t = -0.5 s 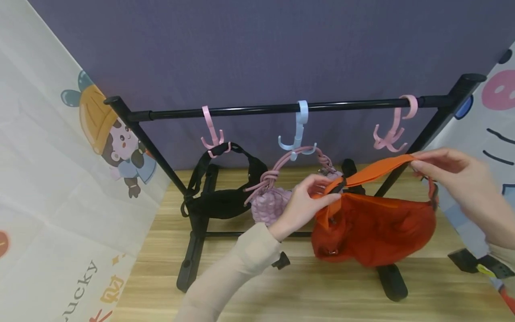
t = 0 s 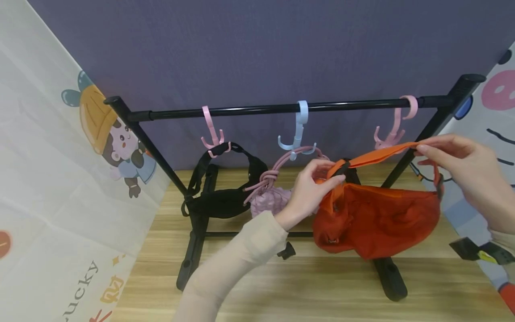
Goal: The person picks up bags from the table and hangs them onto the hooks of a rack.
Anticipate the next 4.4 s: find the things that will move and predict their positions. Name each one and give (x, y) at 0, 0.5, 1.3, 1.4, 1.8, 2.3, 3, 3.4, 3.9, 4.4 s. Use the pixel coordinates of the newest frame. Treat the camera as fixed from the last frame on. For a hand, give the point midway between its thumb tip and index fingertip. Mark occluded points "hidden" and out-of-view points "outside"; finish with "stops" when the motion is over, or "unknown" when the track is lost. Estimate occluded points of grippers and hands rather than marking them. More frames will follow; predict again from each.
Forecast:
orange waist bag: (379, 217) (384, 209) (382, 204) (382, 204) (381, 201) (382, 198) (383, 200) (382, 202) (380, 205) hidden
left hand: (343, 171) (351, 154) (357, 140) (357, 139) (355, 135) (356, 129) (357, 125) (357, 128) (356, 138) unknown
right hand: (425, 146) (429, 138) (434, 134) (434, 134) (434, 134) (433, 134) (435, 143) (432, 144) (430, 148) unknown

